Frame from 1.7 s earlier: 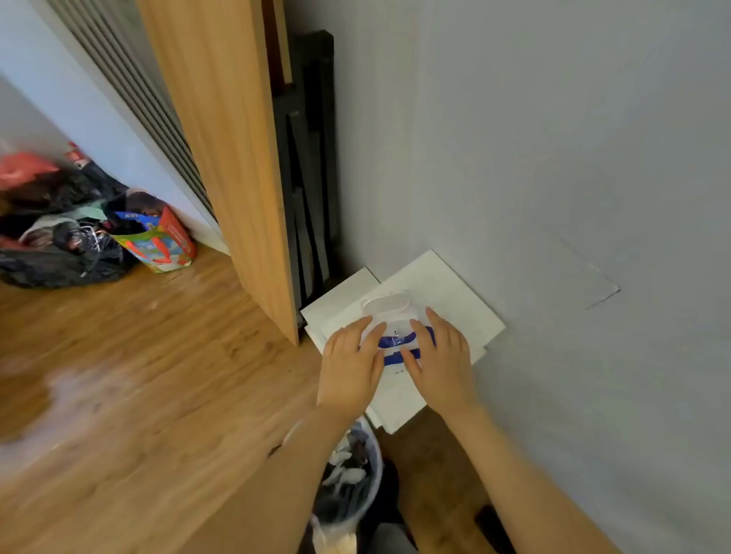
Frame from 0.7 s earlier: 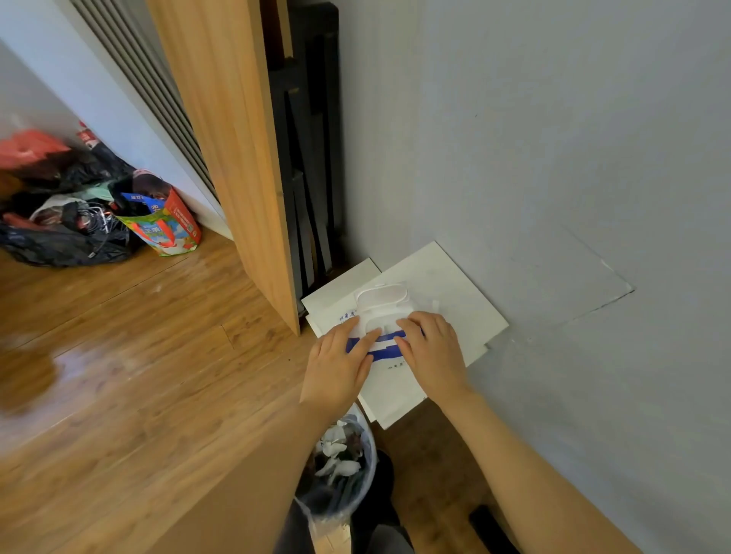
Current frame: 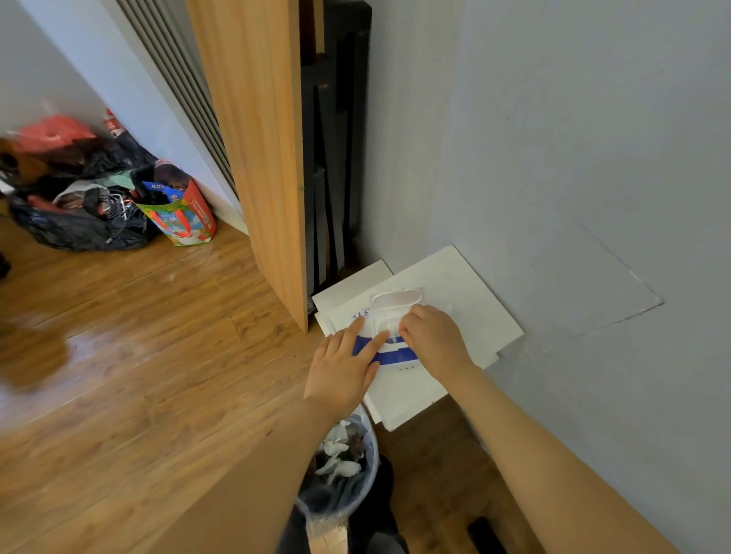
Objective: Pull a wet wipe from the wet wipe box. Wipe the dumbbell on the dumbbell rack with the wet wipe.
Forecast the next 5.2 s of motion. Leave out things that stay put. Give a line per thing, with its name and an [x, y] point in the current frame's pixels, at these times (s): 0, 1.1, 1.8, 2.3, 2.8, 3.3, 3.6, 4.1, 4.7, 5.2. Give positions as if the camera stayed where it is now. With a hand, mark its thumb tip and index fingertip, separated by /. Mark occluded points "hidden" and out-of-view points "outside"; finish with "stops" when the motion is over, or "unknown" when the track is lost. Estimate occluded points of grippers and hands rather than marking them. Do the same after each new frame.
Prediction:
white wet wipe: hidden hidden [397, 322] [403, 326] [402, 320] [405, 324] [399, 326] [410, 329] outside hidden
left hand: [378, 360]/[382, 330] [384, 362]/[384, 324] [384, 355]/[384, 324] [383, 356]/[383, 325] [375, 346]/[373, 309] [374, 338]/[370, 301] [366, 336]/[362, 299] [359, 323]/[365, 283] outside unknown
right hand: [396, 337]/[402, 313] [399, 345]/[410, 320] [404, 343]/[413, 323] [400, 322]/[412, 312] [398, 334]/[405, 320] [403, 334]/[411, 322] [389, 335]/[402, 323] [402, 352]/[412, 338] outside unknown

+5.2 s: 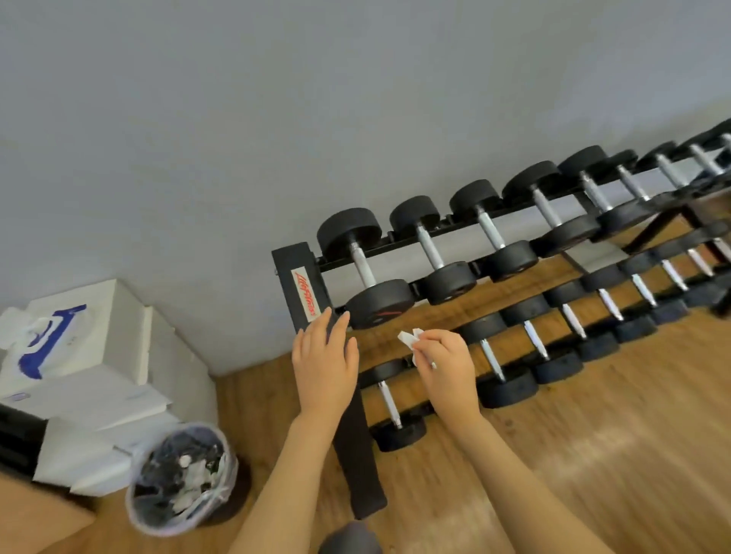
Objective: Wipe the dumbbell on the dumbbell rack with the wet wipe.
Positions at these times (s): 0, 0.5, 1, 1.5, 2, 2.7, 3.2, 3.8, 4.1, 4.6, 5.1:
white wet wipe: [410, 339] [425, 281] [406, 252] [387, 256] [370, 252] [351, 264] [350, 263] [351, 266] [351, 262] stops
left hand: [349, 340]/[342, 317] [389, 283]/[380, 263] [380, 273]/[368, 258] [390, 287]/[370, 280] [376, 277]/[352, 276] [379, 276]/[360, 281] [381, 280]/[359, 287] [383, 281]/[364, 291] stops
right hand: [415, 358]/[415, 345] [432, 295]/[430, 285] [414, 263]/[408, 255] [396, 261]/[390, 258] [379, 254]/[368, 249] [375, 277]/[356, 263] [375, 273]/[355, 259] [376, 275]/[356, 260] [372, 275]/[356, 257] [370, 271]/[357, 258] [364, 269]/[349, 255]

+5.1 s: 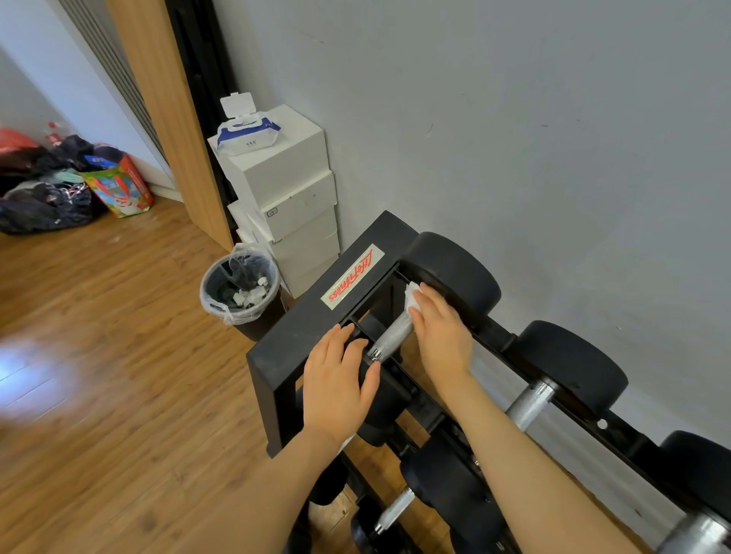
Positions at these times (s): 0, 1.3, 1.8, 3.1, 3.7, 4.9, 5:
white wet wipe: [411, 297] [407, 301] [410, 304] [417, 305] [428, 303] [424, 312] [422, 315]
right hand: [414, 326]/[417, 294] [408, 326]/[415, 300] [407, 328]/[416, 302] [410, 322]/[423, 302] [421, 310]/[434, 298] [422, 311]/[429, 299] [421, 316]/[428, 302]

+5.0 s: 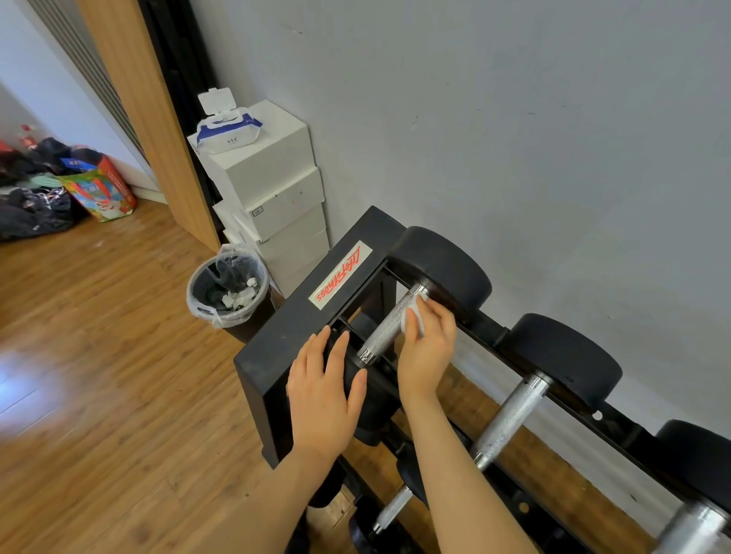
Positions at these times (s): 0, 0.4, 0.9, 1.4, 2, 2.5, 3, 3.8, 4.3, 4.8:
white wet wipe: [412, 312] [409, 305] [388, 315] [392, 313] [392, 311] [388, 310] [401, 308] [408, 326] [399, 316] [400, 314]
right hand: [411, 313]/[418, 299] [401, 312]/[405, 296] [391, 340]/[388, 316] [396, 328]/[393, 309] [407, 348]/[395, 309] [398, 350]/[389, 314] [393, 327]/[396, 309] [405, 327]/[407, 313] [390, 336]/[393, 316] [399, 328]/[401, 312]

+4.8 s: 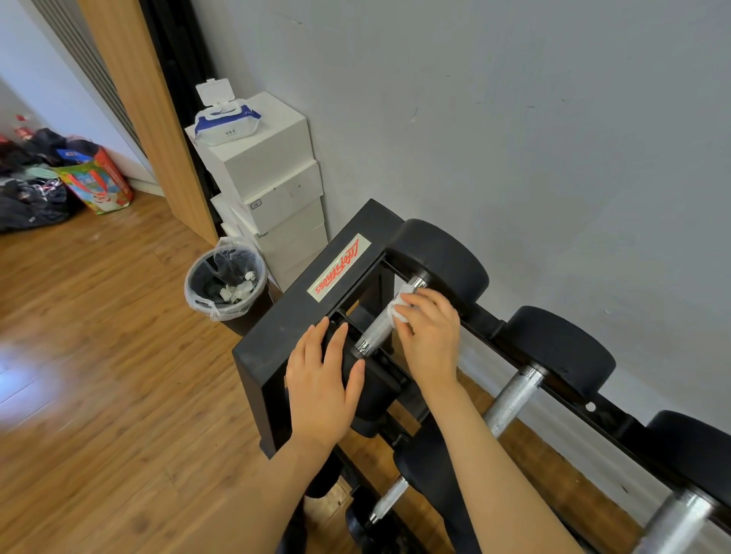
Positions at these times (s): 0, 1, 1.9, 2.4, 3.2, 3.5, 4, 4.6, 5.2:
white wet wipe: [397, 306] [393, 312] [397, 315] [408, 315] [400, 304] [396, 310] [378, 317] [365, 328] hidden
left hand: [356, 356]/[341, 329] [355, 357]/[340, 329] [356, 356]/[340, 327] [356, 356]/[340, 327] [357, 356]/[341, 327] [356, 355]/[340, 325] [354, 359]/[323, 328] stops
right hand: [397, 320]/[399, 304] [390, 327]/[390, 308] [394, 322]/[397, 306] [407, 315]/[413, 304] [394, 316]/[396, 305] [393, 325]/[392, 312] [379, 336]/[378, 324] [372, 336]/[365, 329] [372, 339]/[359, 330]

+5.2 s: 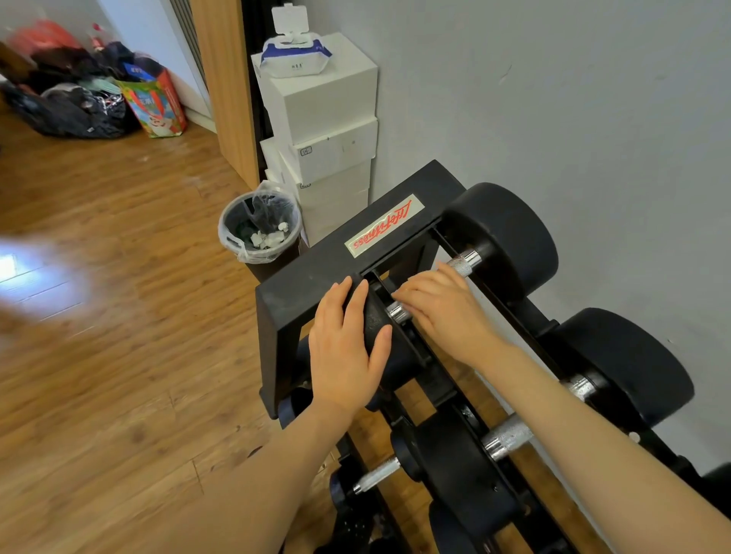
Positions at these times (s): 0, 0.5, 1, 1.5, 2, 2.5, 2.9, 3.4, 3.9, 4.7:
white wet wipe: hidden hidden hidden [414, 292] [419, 296] [414, 299] [419, 300] [423, 304] [415, 318] [417, 317]
right hand: [406, 306]/[394, 293] [403, 307]/[392, 294] [410, 316]/[395, 295] [411, 315]/[402, 292] [412, 311]/[410, 294] [417, 310]/[416, 294] [421, 309]/[421, 294] [427, 308]/[426, 293] [409, 322]/[408, 311] [411, 320]/[411, 310]

